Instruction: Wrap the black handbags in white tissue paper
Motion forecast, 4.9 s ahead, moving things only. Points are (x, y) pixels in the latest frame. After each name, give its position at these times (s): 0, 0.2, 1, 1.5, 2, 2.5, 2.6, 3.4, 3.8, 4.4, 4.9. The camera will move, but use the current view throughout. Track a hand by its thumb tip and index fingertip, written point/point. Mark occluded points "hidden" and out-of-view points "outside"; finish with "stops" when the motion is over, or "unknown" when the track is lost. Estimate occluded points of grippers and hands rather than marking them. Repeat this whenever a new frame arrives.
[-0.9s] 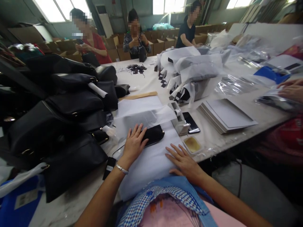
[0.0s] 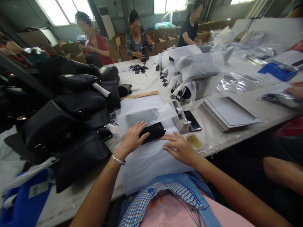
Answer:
white tissue paper sheet: (148, 139) (148, 132) (148, 123) (146, 123) (145, 128) (145, 129) (145, 129) (144, 126) (143, 125) stops
left hand: (148, 133)/(147, 124) (147, 129)/(147, 129) (142, 129)/(146, 126) (145, 136)/(140, 119) (123, 152)/(118, 140) (120, 152)/(118, 143) (121, 150)/(120, 141) (129, 150)/(133, 141) (120, 127)/(122, 128) (138, 120)/(138, 117) (135, 115)/(134, 117)
right hand: (164, 147)/(163, 148) (159, 132)/(159, 134) (154, 130)/(146, 118) (148, 119)/(147, 120) (149, 119)/(148, 120) (149, 119)/(149, 120) (149, 119)/(149, 120) (150, 119)/(148, 120) (148, 118)/(148, 119) (151, 117)/(151, 117) (153, 111)/(154, 112)

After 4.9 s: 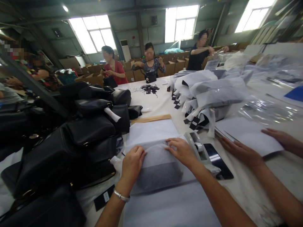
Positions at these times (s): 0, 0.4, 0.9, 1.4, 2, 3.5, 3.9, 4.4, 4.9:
left hand: (145, 152)/(145, 153) (157, 162)/(161, 156) stops
right hand: (167, 147)/(168, 148) (174, 143)/(172, 140) (212, 162)/(209, 163) (223, 169)/(217, 166) (220, 179)/(216, 182) (163, 149)/(165, 145) (164, 146)/(167, 140) (163, 149)/(161, 140) (165, 134)/(165, 134)

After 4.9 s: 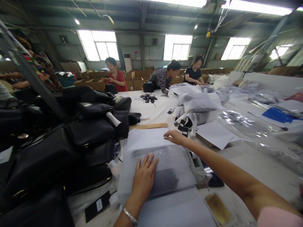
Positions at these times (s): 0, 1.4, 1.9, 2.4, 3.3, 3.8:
left hand: (153, 167)/(159, 159) (154, 168)/(158, 160) (154, 168)/(158, 160) (143, 161)/(146, 151) (136, 159)/(134, 144) (141, 151)/(142, 143)
right hand: (163, 141)/(162, 141) (216, 179)/(211, 176) (220, 186)/(216, 183) (178, 172)/(175, 171) (140, 159)/(141, 149) (158, 154)/(158, 154)

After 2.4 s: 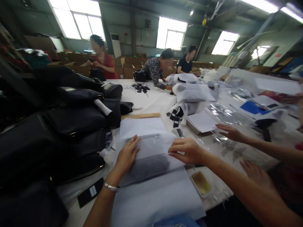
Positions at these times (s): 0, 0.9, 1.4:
left hand: (136, 148)/(140, 138) (130, 147)/(127, 133) (135, 138)/(135, 131)
right hand: (171, 154)/(168, 155) (134, 146)/(134, 137) (152, 140)/(151, 140)

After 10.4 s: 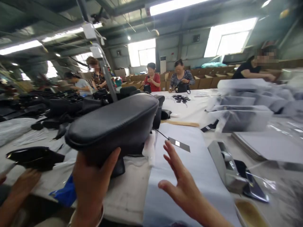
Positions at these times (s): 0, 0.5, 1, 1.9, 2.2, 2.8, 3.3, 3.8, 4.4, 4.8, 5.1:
black handbag: (116, 129) (188, 181) (192, 179) (183, 159) (184, 159) (183, 161) stops
white tissue paper sheet: (185, 173) (185, 173) (185, 173) (185, 173) (185, 173) (185, 173) (185, 173) (185, 173) (175, 129) (183, 134) (195, 147)
left hand: (118, 148)/(101, 142) (180, 194)/(190, 187) (177, 202)/(166, 168) (157, 164)/(166, 156) (179, 170)/(181, 158) (185, 174)/(187, 161) (182, 173)/(187, 160) (185, 173)/(185, 161) (182, 167)/(186, 162) (177, 154)/(179, 142) (175, 135)/(178, 134)
right hand: (159, 182)/(169, 144) (231, 189)/(194, 183) (217, 183)/(204, 182) (205, 169)/(203, 162) (235, 202)/(230, 190) (234, 214)/(239, 209) (210, 151)/(210, 153) (186, 132)/(188, 127) (189, 128)/(187, 128) (197, 133)/(194, 132) (205, 151)/(200, 148)

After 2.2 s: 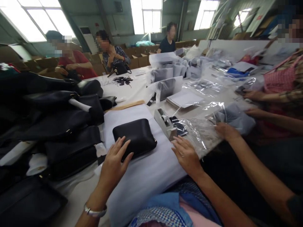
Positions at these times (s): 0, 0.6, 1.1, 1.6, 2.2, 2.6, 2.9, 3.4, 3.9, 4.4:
white tissue paper sheet: (144, 165) (144, 165) (144, 165) (144, 165) (116, 119) (108, 118) (121, 123) (131, 130) (133, 134) (135, 135)
left hand: (130, 153)/(129, 140) (139, 151)/(137, 139) (136, 152)/(137, 139) (140, 150)/(136, 140) (137, 147)/(137, 140) (125, 139)/(121, 127) (116, 121)/(120, 119) (123, 145)/(127, 143) (119, 153)/(123, 149) (138, 156)/(140, 144)
right hand: (173, 148)/(170, 142) (175, 155)/(178, 148) (149, 121)/(150, 122) (134, 112)/(135, 107) (135, 107)/(134, 108) (138, 109)/(136, 109) (147, 122)/(142, 123) (145, 133)/(138, 133) (152, 137)/(143, 137) (159, 146)/(151, 146)

